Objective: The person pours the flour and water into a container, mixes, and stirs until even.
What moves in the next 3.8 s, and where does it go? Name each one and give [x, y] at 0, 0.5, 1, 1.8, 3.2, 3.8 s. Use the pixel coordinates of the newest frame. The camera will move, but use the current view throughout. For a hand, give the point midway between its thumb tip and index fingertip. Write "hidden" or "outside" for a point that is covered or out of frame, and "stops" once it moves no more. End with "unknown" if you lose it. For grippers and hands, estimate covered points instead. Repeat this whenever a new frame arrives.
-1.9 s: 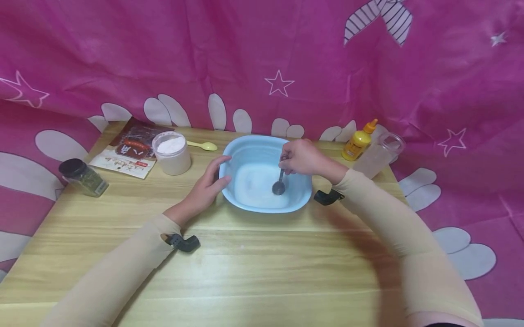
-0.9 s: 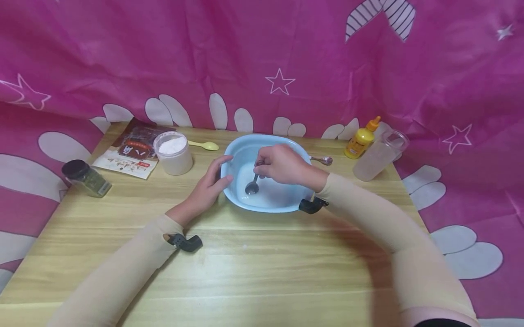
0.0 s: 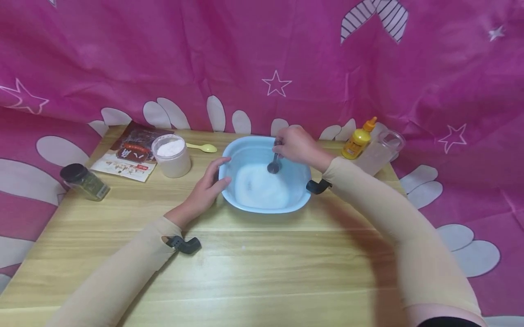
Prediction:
metal stirring spoon: [276, 158] [251, 178] [280, 174] [245, 168] [249, 182] [285, 163]
right hand: [270, 149] [246, 171] [273, 161] [241, 161] [244, 175] [276, 153]

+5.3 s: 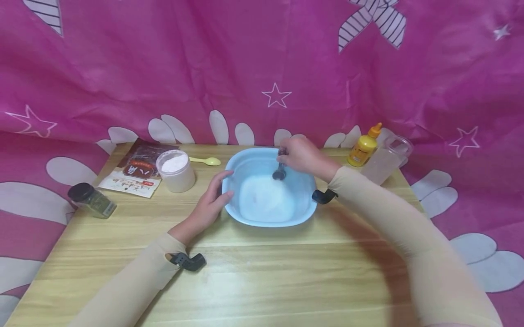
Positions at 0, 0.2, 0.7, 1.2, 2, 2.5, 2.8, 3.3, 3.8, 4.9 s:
metal stirring spoon: [281, 166] [267, 168] [261, 197] [283, 174] [266, 190] [274, 168] [263, 186] [280, 170] [266, 193] [275, 194]
right hand: [274, 158] [260, 163] [256, 190] [276, 162] [261, 182] [268, 160] [258, 177] [273, 160] [262, 184] [268, 184]

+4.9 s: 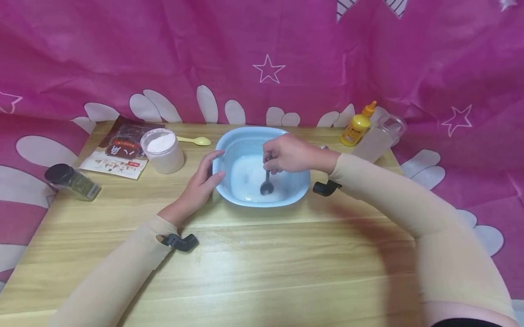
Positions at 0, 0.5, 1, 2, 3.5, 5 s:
metal stirring spoon: [268, 177] [271, 148] [264, 147] [268, 153] [275, 162] [261, 145]
right hand: [260, 167] [263, 139] [255, 142] [259, 143] [264, 149] [253, 136]

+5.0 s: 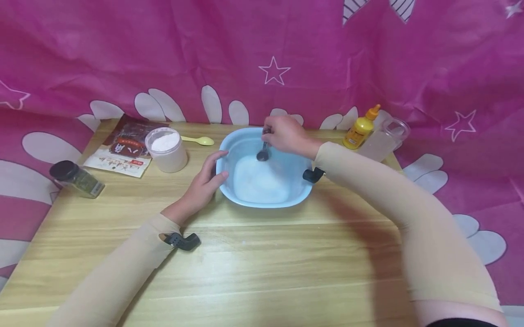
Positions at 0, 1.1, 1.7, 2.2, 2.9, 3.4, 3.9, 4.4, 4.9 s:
metal stirring spoon: [265, 146] [276, 170] [271, 152] [252, 170] [264, 177] [253, 150] [262, 177] [263, 151] [266, 179]
right hand: [257, 137] [264, 157] [264, 141] [247, 157] [253, 163] [248, 141] [251, 163] [257, 139] [256, 166]

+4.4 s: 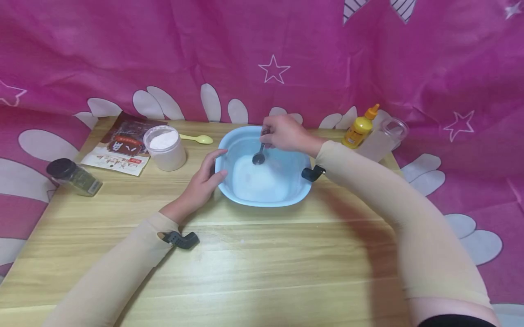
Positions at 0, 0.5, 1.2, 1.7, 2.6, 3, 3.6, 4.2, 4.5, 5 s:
metal stirring spoon: [262, 150] [265, 179] [252, 147] [280, 166] [267, 150] [250, 171] [269, 171] [266, 150] [255, 170] [261, 155]
right hand: [256, 138] [255, 165] [248, 140] [269, 157] [259, 144] [245, 159] [260, 156] [262, 138] [252, 155] [255, 143]

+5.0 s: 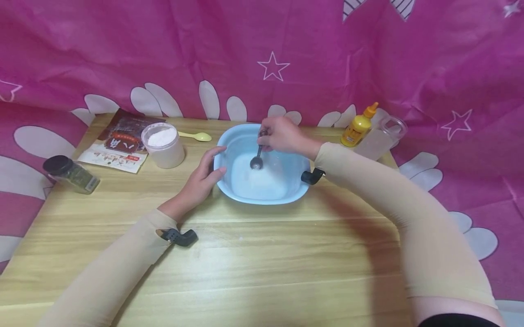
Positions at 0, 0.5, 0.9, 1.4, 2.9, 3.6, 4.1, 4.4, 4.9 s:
metal stirring spoon: [260, 153] [267, 151] [273, 162] [257, 174] [269, 149] [256, 174] [276, 149] [258, 160] [266, 171]
right hand: [254, 141] [260, 139] [263, 146] [250, 157] [257, 135] [250, 161] [266, 138] [254, 149] [259, 156]

